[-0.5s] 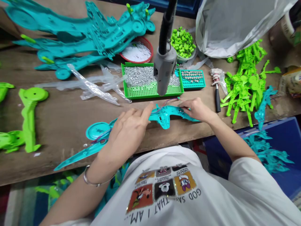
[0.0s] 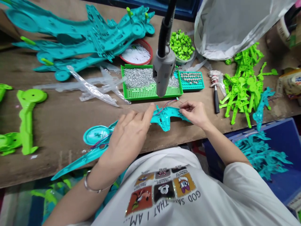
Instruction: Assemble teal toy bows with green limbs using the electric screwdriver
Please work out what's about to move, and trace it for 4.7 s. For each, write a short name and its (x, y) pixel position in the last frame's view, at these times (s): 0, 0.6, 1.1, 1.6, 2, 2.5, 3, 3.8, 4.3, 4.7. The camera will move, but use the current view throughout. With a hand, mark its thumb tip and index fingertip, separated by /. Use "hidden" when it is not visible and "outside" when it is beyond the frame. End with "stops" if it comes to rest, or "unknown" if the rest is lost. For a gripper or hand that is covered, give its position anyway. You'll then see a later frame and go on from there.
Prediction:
teal toy bow half shell: (163, 117) (162, 115) (158, 117) (156, 119) (153, 118) (152, 118) (153, 117) (158, 115) (159, 113) (159, 113)
thin red and blue LED wire harness: (160, 112) (160, 112) (160, 112) (160, 112) (160, 112) (160, 112) (160, 112) (160, 112) (140, 120) (149, 116)
left hand: (146, 123)/(153, 105) (141, 122)/(151, 105) (145, 123)/(150, 107) (146, 125)/(149, 108) (146, 125)/(149, 108) (147, 126)/(150, 109) (148, 125)/(149, 110) (152, 123)/(152, 110) (168, 111)/(167, 103) (176, 105)/(179, 103)
right hand: (181, 110)/(179, 108) (194, 91)/(191, 89) (191, 94)/(188, 93) (181, 113)/(179, 112) (180, 114)/(178, 114) (180, 114)/(179, 114) (177, 119)/(174, 114) (188, 117)/(183, 114) (179, 104)/(178, 103) (184, 104)/(180, 99)

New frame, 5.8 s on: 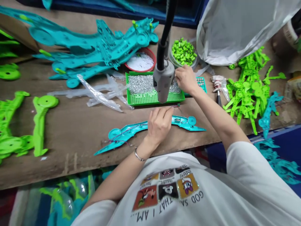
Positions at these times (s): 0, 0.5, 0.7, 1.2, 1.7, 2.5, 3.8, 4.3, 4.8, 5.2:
teal toy bow half shell: (158, 124) (156, 124) (158, 123) (158, 123) (157, 123) (159, 123) (153, 129) stops
thin red and blue LED wire harness: (147, 124) (151, 124) (151, 124) (151, 124) (151, 124) (151, 124) (149, 127) (115, 142) (109, 131) (124, 128)
small red-handled screwdriver: hidden (193, 93) (192, 120) (189, 121) (189, 120) (187, 122) (200, 111) stops
left hand: (171, 115)/(174, 110) (173, 126)/(175, 120) (178, 130)/(180, 123) (180, 133)/(184, 122) (180, 131)/(184, 120) (179, 132)/(181, 119) (127, 150)/(127, 147) (105, 150)/(95, 140) (102, 146)/(92, 134) (101, 125)/(101, 123)
right hand: (173, 74)/(175, 79) (193, 93)/(187, 94) (194, 120)/(189, 120) (194, 123)/(188, 122) (193, 122)/(187, 122) (189, 123)/(182, 122) (195, 113)/(191, 110) (121, 137)/(119, 139) (111, 135)/(105, 133) (133, 122)/(131, 120)

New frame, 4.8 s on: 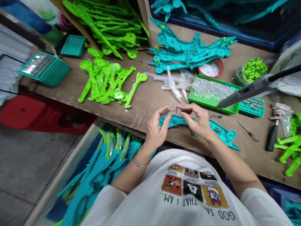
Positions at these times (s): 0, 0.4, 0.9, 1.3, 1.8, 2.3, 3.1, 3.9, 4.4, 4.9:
thin red and blue LED wire harness: (176, 110) (182, 112) (185, 110) (199, 106) (218, 114) (213, 115) (206, 114) (218, 120) (219, 115) (221, 131)
left hand: (170, 118)/(168, 107) (175, 103)/(174, 102) (183, 100)/(180, 97) (203, 108)/(200, 94) (228, 111)/(222, 98) (217, 117)/(213, 98) (208, 112)/(208, 100) (197, 101)/(192, 94) (152, 90)/(146, 79) (169, 103)/(163, 95)
right hand: (182, 113)/(179, 110) (194, 111)/(192, 109) (189, 127)/(187, 129) (205, 113)/(204, 107) (234, 118)/(237, 110) (227, 115)/(230, 112) (212, 116)/(211, 116) (250, 127)/(260, 128) unknown

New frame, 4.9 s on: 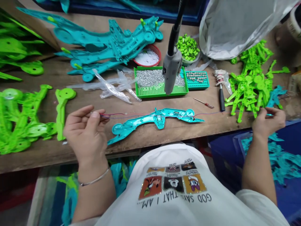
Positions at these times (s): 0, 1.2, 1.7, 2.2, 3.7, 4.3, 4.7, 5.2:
thin red and blue LED wire harness: (181, 114) (162, 120) (160, 120) (163, 118) (158, 120) (156, 119) (153, 122) (155, 122)
left hand: (103, 114)/(92, 108) (157, 122)/(156, 120) (149, 131)/(150, 130) (151, 127)/(152, 125) (148, 121)/(150, 123) (142, 124)/(145, 123) stops

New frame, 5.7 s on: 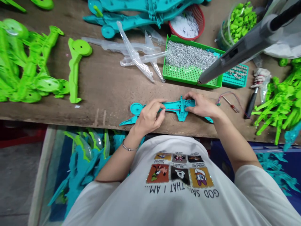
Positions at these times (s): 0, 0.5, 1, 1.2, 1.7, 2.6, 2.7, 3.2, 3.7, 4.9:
teal toy bow half shell: (182, 109) (182, 108) (182, 109) (182, 109) (182, 109) (182, 110) (182, 110) (182, 110) (191, 110) (194, 113)
thin red and blue LED wire harness: (176, 110) (176, 110) (181, 104) (182, 104) (176, 106) (180, 104) (180, 104) (156, 103) (156, 104) (150, 96)
left hand: (163, 111)/(165, 111) (163, 112)/(165, 112) (159, 109)/(162, 107) (159, 108)/(160, 106) (159, 108)/(161, 105) (141, 104)/(142, 101) (141, 103)/(141, 100) (111, 96)/(110, 97) (104, 96)/(105, 98) (139, 97)/(143, 102)
right hand: (187, 109)/(183, 100) (187, 109)/(183, 101) (209, 101)/(197, 99) (213, 106)/(205, 105) (195, 113)/(189, 105) (211, 102)/(209, 102) (208, 101)/(207, 102) (192, 110)/(189, 102) (202, 113)/(198, 106) (153, 97)/(158, 79)

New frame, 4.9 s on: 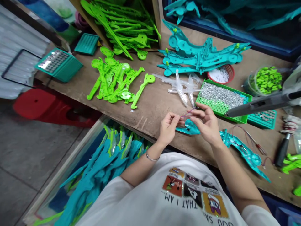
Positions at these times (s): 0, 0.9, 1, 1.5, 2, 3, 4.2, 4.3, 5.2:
thin red and blue LED wire harness: (186, 116) (190, 118) (190, 117) (189, 119) (195, 119) (194, 116) (198, 122) stops
left hand: (180, 115)/(179, 119) (184, 120)/(184, 122) (185, 121)/(185, 122) (185, 121)/(185, 123) (184, 118)/(184, 121) (184, 117)/(182, 119) (188, 123)/(187, 125) stops
right hand: (190, 118)/(195, 106) (189, 122)/(187, 120) (189, 122)/(186, 121) (192, 121)/(188, 121) (203, 120)/(200, 115) (201, 123)/(202, 121) (203, 120)/(200, 117) (203, 121)/(200, 117) (202, 128)/(199, 127)

